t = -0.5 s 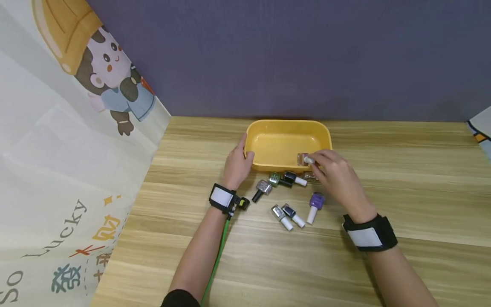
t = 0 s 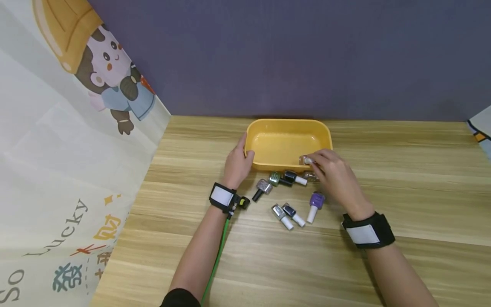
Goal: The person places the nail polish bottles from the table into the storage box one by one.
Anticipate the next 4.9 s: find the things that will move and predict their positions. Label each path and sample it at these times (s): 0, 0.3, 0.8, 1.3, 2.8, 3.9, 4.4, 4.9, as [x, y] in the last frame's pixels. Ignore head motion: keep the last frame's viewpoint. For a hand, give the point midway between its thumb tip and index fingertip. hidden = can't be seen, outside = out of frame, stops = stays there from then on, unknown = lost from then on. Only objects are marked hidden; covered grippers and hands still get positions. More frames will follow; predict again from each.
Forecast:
right hand: [313, 161] [312, 162] [312, 161] [310, 163] [306, 165] [299, 177] [298, 183] [300, 188]

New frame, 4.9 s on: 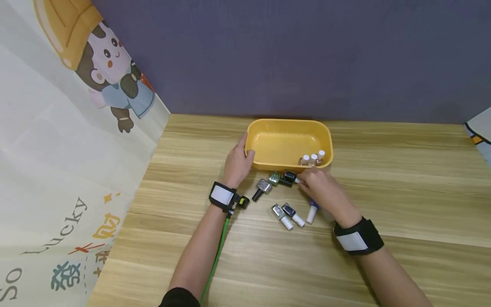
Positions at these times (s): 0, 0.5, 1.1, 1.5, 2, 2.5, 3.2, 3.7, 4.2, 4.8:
black nail polish bottle with white cap: [292, 177] [293, 180] [292, 179] [289, 177] [289, 178] [290, 176] [289, 173] [289, 169] [291, 164] [294, 160]
right hand: [301, 185] [302, 190] [302, 186] [298, 180] [297, 179] [298, 179] [296, 177] [299, 174] [302, 170] [305, 167]

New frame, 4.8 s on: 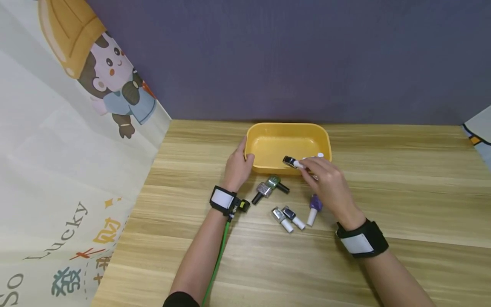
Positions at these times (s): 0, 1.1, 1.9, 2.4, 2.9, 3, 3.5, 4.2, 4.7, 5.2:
right hand: [303, 169] [305, 169] [304, 168] [303, 168] [302, 169] [302, 169] [302, 168] [301, 169] [293, 174] [286, 183]

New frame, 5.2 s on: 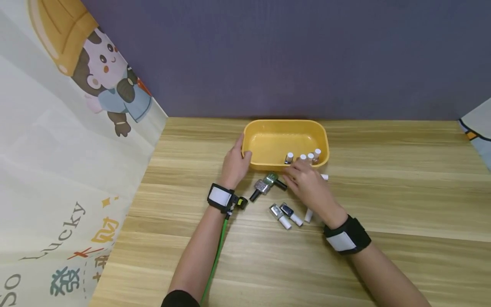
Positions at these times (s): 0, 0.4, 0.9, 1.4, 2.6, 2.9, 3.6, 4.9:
green nail polish bottle with black cap: [275, 180] [275, 180] [274, 181] [274, 181] [276, 182] [276, 182] [275, 182] [282, 164]
right hand: [286, 176] [284, 182] [285, 188] [287, 192] [288, 185] [283, 184] [280, 181] [289, 165]

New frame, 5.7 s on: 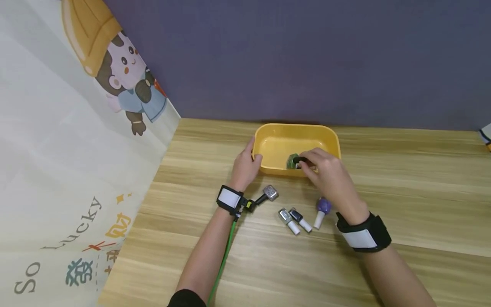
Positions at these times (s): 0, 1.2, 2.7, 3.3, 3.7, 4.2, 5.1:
right hand: [304, 162] [300, 160] [299, 161] [284, 166] [270, 174] [263, 178] [260, 196]

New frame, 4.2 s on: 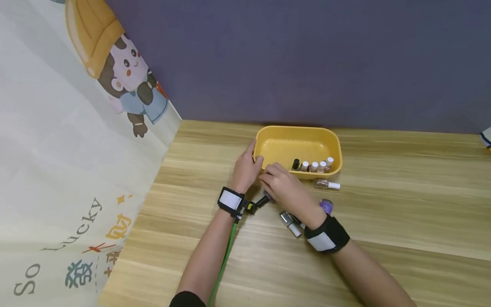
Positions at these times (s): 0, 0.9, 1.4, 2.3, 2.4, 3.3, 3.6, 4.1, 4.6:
silver glitter nail polish bottle with black cap: [266, 198] [260, 203] [261, 205] [265, 195] [267, 192] [274, 177] [276, 173] [281, 166] [285, 160]
right hand: [263, 181] [260, 199] [265, 203] [269, 193] [271, 190] [277, 178] [278, 175] [283, 167] [287, 162]

